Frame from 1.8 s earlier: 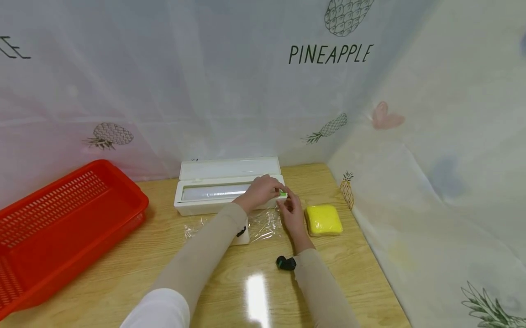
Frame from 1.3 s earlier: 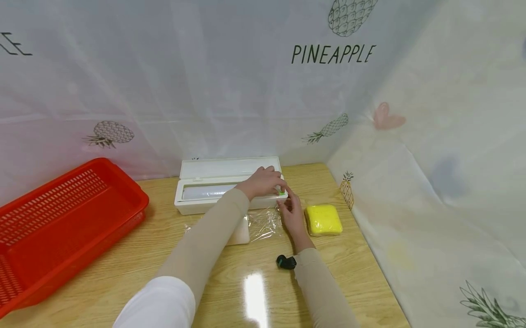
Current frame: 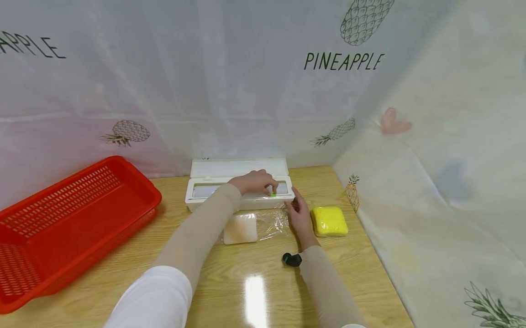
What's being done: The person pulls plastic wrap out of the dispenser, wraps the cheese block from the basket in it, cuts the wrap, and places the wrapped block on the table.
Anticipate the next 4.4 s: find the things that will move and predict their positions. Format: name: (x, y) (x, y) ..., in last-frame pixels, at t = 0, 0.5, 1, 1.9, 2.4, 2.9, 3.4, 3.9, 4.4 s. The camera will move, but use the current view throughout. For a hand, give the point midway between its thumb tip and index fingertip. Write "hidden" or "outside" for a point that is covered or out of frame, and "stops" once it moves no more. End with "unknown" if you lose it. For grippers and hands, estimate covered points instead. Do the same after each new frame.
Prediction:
green slide cutter: (273, 194) (255, 194) (244, 195) (219, 195) (209, 197) (196, 197) (188, 197) stops
left hand: (273, 198) (256, 199) (244, 200) (217, 201) (207, 202) (194, 201) (185, 200) (201, 211) (225, 236)
right hand: (291, 195) (291, 196) (291, 196) (291, 196) (290, 196) (291, 196) (291, 196) (291, 196) (287, 209)

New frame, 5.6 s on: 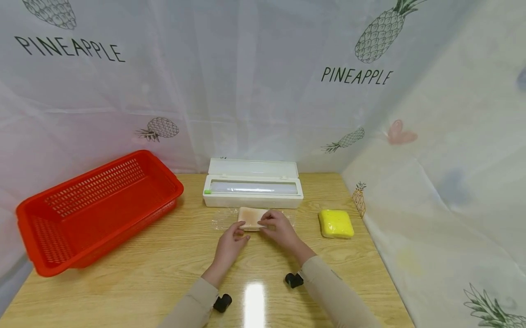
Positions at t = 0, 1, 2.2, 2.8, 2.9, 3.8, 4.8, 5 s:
white and tan toast-like block: (253, 220) (257, 239) stops
clear plastic wrap sheet: (253, 220) (257, 239) stops
left hand: (248, 232) (234, 233) (225, 218) (217, 228) (216, 230) (228, 233) (239, 242) (246, 248)
right hand: (259, 230) (287, 234) (292, 225) (296, 234) (296, 236) (287, 237) (267, 229) (265, 229)

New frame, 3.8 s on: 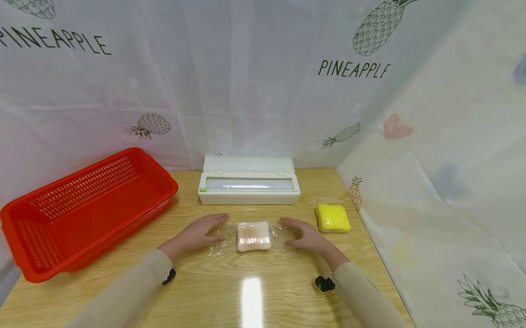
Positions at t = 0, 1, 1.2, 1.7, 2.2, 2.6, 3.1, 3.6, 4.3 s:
white and tan toast-like block: (253, 236) (254, 237) (254, 237) (255, 241) (247, 224) (244, 227) (241, 231) stops
clear plastic wrap sheet: (253, 237) (254, 238) (254, 238) (254, 242) (250, 228) (245, 233) (243, 237) stops
left hand: (224, 231) (236, 241) (244, 247) (252, 260) (241, 242) (236, 240) (231, 243) (232, 261) (244, 285)
right hand: (284, 234) (264, 227) (262, 227) (262, 234) (260, 230) (255, 239) (253, 240) (258, 255) (260, 276)

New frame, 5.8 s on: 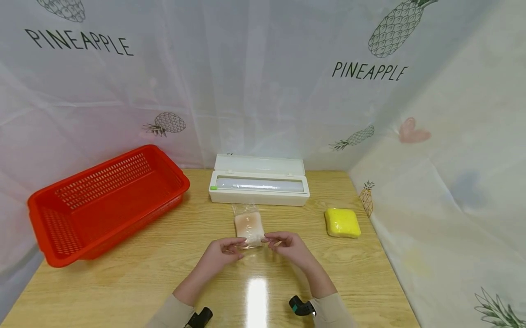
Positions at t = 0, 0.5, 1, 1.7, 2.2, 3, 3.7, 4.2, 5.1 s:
white and tan toast-like block: (250, 230) (250, 230) (249, 231) (250, 231) (255, 230) (247, 218) (247, 235) (251, 242) (260, 223)
clear plastic wrap sheet: (250, 231) (250, 229) (249, 229) (249, 228) (255, 224) (252, 215) (253, 242) (254, 248) (259, 233)
left hand: (244, 251) (243, 236) (246, 236) (247, 236) (249, 232) (241, 228) (235, 230) (242, 231) (245, 255)
right hand: (269, 245) (264, 230) (256, 233) (256, 233) (263, 233) (257, 240) (273, 229) (260, 240) (269, 224)

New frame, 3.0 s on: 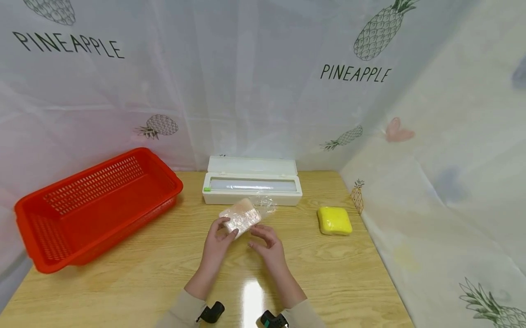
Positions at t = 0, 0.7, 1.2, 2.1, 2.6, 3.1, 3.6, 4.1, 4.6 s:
white and tan toast-like block: (241, 218) (241, 235) (245, 242) (254, 223) stops
clear plastic wrap sheet: (246, 215) (247, 241) (248, 247) (253, 233) (253, 233) (254, 234) (255, 234) (255, 234) (255, 226)
left hand: (234, 228) (229, 230) (236, 231) (239, 254) (244, 263) (244, 264) (244, 265) (245, 264) (248, 246)
right hand: (251, 239) (266, 228) (254, 239) (262, 224) (265, 224) (266, 246) (263, 262) (265, 261) (269, 243)

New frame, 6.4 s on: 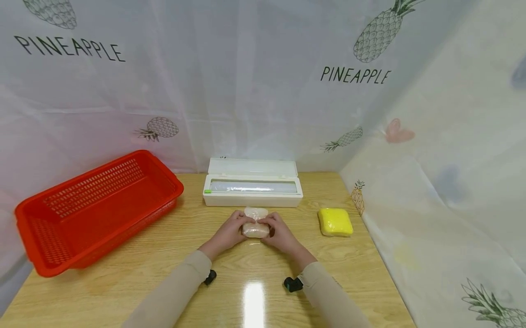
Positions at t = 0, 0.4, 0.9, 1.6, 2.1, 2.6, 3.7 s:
white and tan toast-like block: (256, 223) (256, 223) (252, 231) (248, 233) stops
clear plastic wrap sheet: (256, 223) (256, 223) (252, 231) (248, 233) stops
left hand: (252, 233) (253, 228) (247, 219) (242, 232) stops
right hand: (259, 234) (261, 227) (259, 223) (257, 227) (253, 232) stops

